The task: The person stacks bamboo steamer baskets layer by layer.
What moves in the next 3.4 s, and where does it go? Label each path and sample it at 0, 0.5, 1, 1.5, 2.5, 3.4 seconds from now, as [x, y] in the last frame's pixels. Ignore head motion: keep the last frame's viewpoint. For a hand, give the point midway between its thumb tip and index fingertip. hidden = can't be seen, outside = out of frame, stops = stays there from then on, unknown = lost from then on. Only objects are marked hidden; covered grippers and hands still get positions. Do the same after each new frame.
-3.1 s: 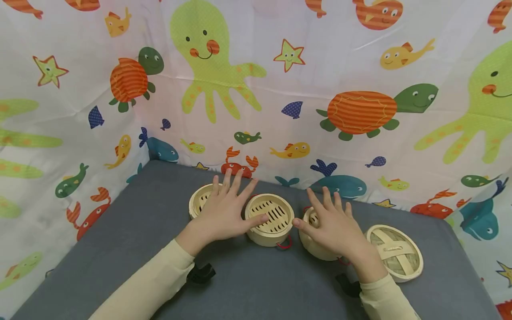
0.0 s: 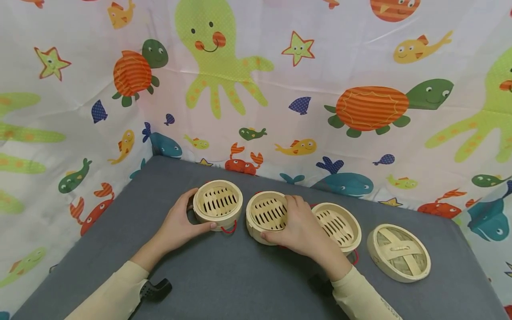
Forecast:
round bamboo steamer basket with red handles: [269, 216] [271, 208] [266, 202] [252, 198] [236, 199] [225, 200]
right hand: [276, 213] [278, 205] [272, 199] [257, 196] [243, 194] [231, 195]

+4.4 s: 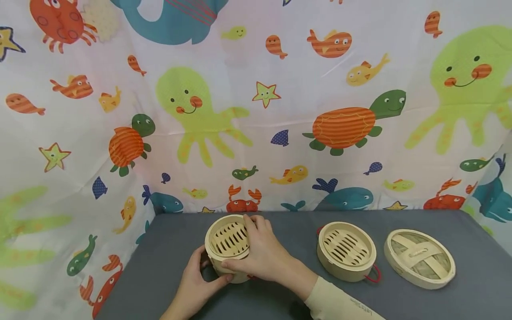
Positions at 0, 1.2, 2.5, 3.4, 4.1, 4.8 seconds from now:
right hand: [234, 235] [253, 222] [302, 225] [339, 227] [349, 238] [349, 238]

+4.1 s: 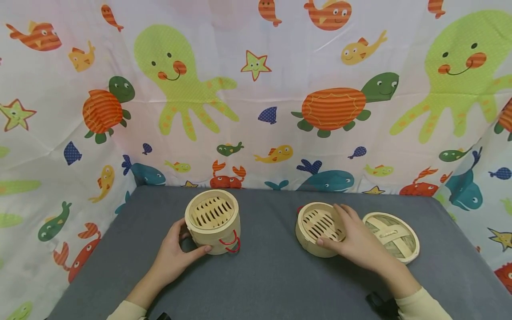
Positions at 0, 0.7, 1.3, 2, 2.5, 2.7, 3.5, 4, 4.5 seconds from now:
round bamboo steamer basket with red handles: [321, 229] [321, 229] [318, 228] [307, 220] [293, 211] [284, 208] [254, 200] [240, 200] [231, 203]
right hand: [326, 219] [325, 220] [325, 217] [314, 211] [299, 203] [291, 200] [262, 192] [247, 194] [236, 195]

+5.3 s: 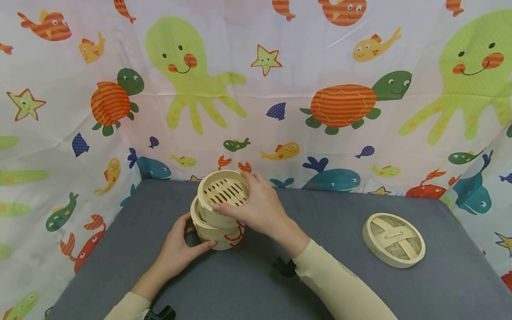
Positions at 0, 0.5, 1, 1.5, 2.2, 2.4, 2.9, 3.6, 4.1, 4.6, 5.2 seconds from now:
round bamboo steamer basket with red handles: [224, 197] [218, 198] stops
right hand: [229, 188] [222, 190] [217, 189] [217, 189] [217, 188] [217, 189] [219, 187] [234, 181] [246, 185] [260, 189] [285, 192]

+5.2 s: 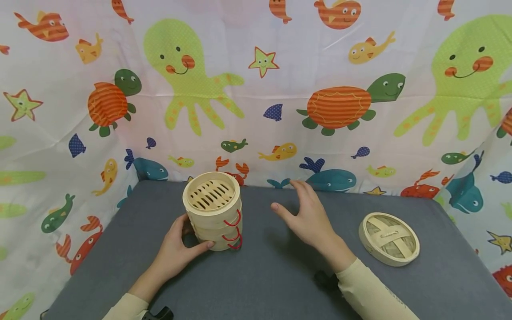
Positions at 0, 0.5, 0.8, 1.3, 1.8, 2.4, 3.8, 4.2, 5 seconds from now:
woven bamboo steamer lid: [389, 238] [389, 238] [389, 238] [389, 238] [389, 238] [389, 238] [388, 235] [388, 236] [379, 229]
right hand: [283, 192] [302, 195] [310, 195] [331, 198] [348, 200] [371, 210] [383, 234] [384, 234] [376, 227]

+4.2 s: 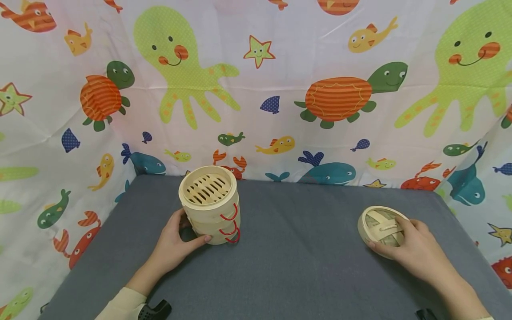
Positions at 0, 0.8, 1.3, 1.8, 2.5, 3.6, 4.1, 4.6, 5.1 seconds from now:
woven bamboo steamer lid: [386, 231] [378, 224] [366, 218] [347, 214] [318, 207] [282, 192] [263, 184] [246, 178] [226, 177]
right hand: [383, 228] [375, 221] [363, 215] [344, 211] [319, 205] [284, 189] [267, 181] [250, 176] [231, 175]

